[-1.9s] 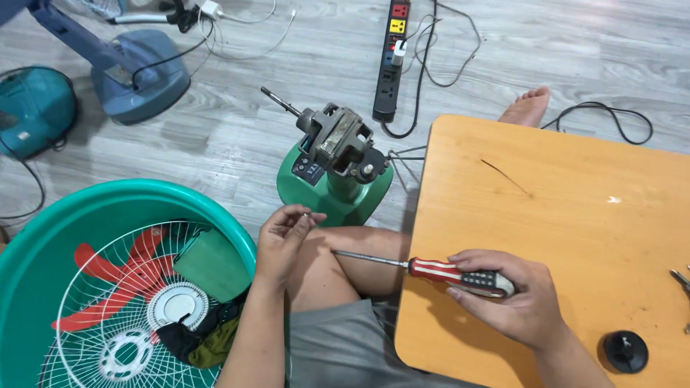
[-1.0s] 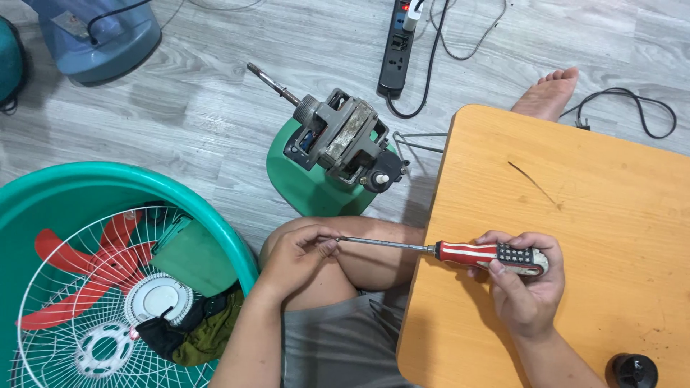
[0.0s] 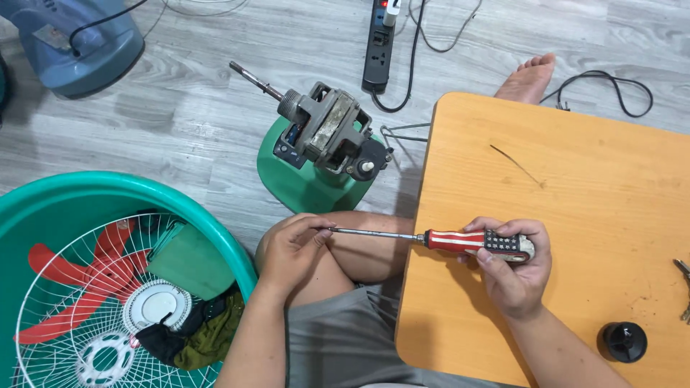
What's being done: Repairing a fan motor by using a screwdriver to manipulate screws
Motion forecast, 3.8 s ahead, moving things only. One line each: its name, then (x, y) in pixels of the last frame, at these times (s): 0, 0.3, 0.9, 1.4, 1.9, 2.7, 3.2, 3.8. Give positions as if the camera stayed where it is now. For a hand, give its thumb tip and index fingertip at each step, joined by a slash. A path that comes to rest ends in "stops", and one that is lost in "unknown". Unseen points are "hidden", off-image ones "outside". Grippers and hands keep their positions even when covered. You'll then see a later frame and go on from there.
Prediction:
screwdriver with stars-and-stripes handle: (440, 239) (444, 243) (441, 243) (443, 243) (443, 245) (442, 246) (440, 252) (424, 248)
left hand: (329, 237)/(331, 226) (333, 233)/(333, 230) (334, 232)/(336, 230) (338, 235)/(341, 233) (337, 235)/(340, 232) (338, 233)/(342, 231) (336, 233)/(339, 233) (319, 225)/(323, 226)
right hand: (483, 256)/(505, 232) (490, 256)/(516, 239) (486, 258)/(514, 241) (489, 258)/(518, 241) (487, 260)/(514, 243) (484, 264)/(512, 249) (480, 270)/(508, 255) (448, 270)/(455, 250)

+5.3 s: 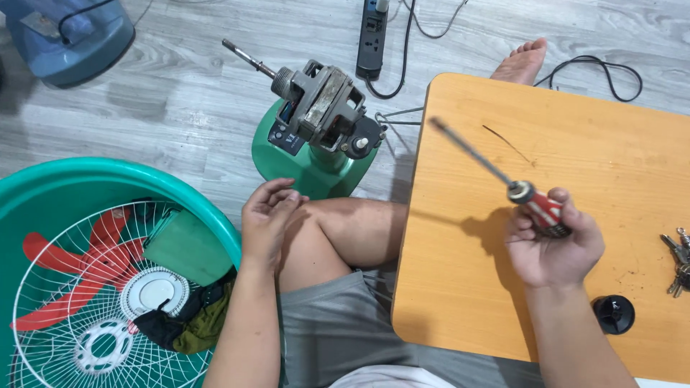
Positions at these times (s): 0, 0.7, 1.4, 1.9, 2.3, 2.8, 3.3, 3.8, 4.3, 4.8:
screwdriver with stars-and-stripes handle: (521, 192) (564, 152) (539, 151) (545, 151) (462, 194) (438, 212) (436, 218) stops
left hand: (295, 200)/(291, 182) (424, 177)/(421, 177) (496, 162)/(500, 158) (415, 187)/(418, 176) (331, 215)/(334, 203) (326, 208)/(332, 207) stops
right hand: (568, 213)/(559, 198) (597, 173)/(585, 180) (579, 174)/(571, 163) (585, 176)/(578, 164) (513, 196)/(514, 191) (471, 218)/(476, 214) (471, 222)/(475, 219) stops

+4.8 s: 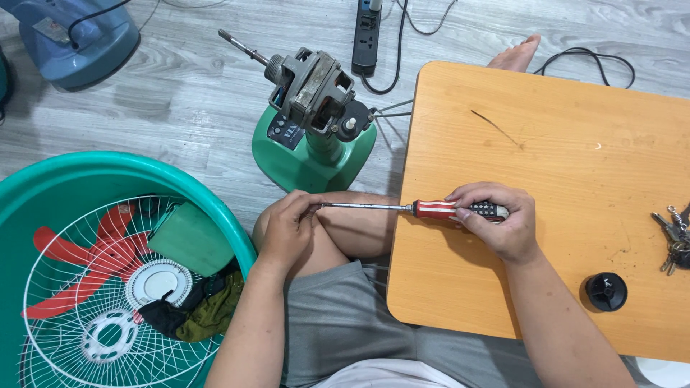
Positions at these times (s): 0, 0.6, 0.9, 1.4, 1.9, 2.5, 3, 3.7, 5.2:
screwdriver with stars-and-stripes handle: (423, 209) (421, 209) (418, 211) (414, 216) (411, 210) (409, 211) (421, 205) (458, 176) (454, 179)
small metal screw: (319, 205) (319, 205) (320, 206) (313, 207) (310, 204) (301, 206) (301, 198) (336, 123) (334, 126)
left hand: (315, 204)/(326, 203) (317, 204)/(326, 203) (317, 204)/(328, 203) (315, 207)/(323, 207) (306, 203)/(319, 202) (319, 211)/(307, 184) (326, 233)/(290, 173) (335, 124)/(291, 98) (322, 118)/(294, 93)
right hand: (454, 212)/(460, 210) (453, 211)/(458, 211) (448, 215)/(453, 213) (442, 226)/(445, 222) (442, 225)/(453, 209) (442, 223)/(453, 211) (463, 216)/(475, 202) (508, 197)/(517, 183) (501, 200)/(509, 185)

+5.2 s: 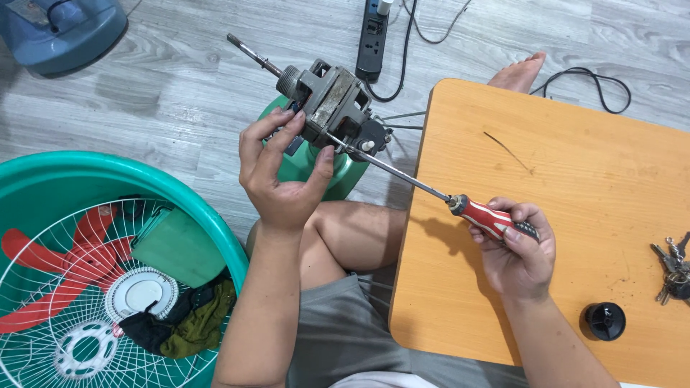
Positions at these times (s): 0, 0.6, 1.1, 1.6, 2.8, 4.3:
screwdriver with stars-and-stripes handle: (461, 206) (446, 207) (443, 209) (443, 209) (432, 208) (448, 204)
left hand: (332, 143)/(304, 116) (344, 150)/(298, 118) (334, 143)/(298, 117) (335, 144)/(288, 113) (319, 144)/(295, 121) (322, 143)/(300, 122)
right hand: (509, 232)/(518, 218) (479, 250)/(517, 230) (471, 253)/(521, 233) (471, 247)/(520, 242) (440, 237)/(456, 217) (487, 250)/(524, 238)

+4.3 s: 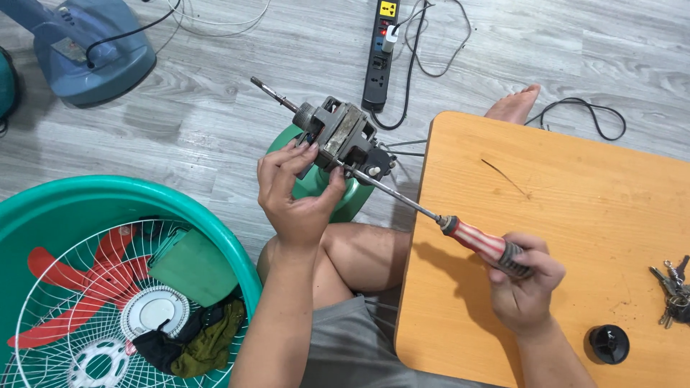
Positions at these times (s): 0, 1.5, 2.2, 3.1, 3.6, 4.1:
screwdriver with stars-and-stripes handle: (452, 226) (445, 218) (446, 223) (450, 228) (458, 244) (455, 271)
small metal screw: (345, 166) (345, 164) (349, 163) (348, 166) (351, 176) (358, 208)
left hand: (336, 170)/(318, 151) (338, 170)/(318, 150) (337, 170)/(313, 148) (337, 171)/(319, 150) (341, 174)/(320, 154) (347, 181)/(326, 159)
right hand: (490, 271)/(524, 260) (481, 252)/(489, 221) (475, 258)/(489, 225) (474, 274)/(497, 242) (467, 290)/(511, 252) (455, 311)/(488, 265)

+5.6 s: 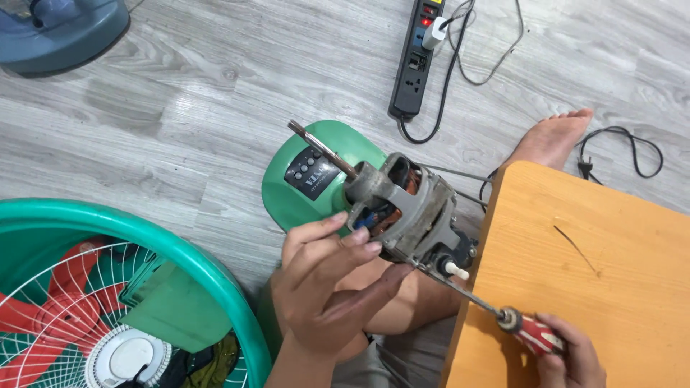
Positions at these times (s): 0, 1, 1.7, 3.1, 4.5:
screwdriver with stars-and-stripes handle: (510, 319) (508, 321) (523, 314) (518, 321) (531, 326)
small metal screw: (417, 264) (409, 261) (402, 251) (406, 248) (407, 245)
left hand: (403, 267)/(375, 247) (402, 269)/(379, 249) (393, 262)/(354, 242) (397, 259)/(377, 237) (399, 259)/(378, 237)
right hand: (546, 347)/(546, 324) (532, 363)/(549, 325) (549, 363)/(581, 322) (527, 363)/(601, 351) (560, 368)/(623, 364)

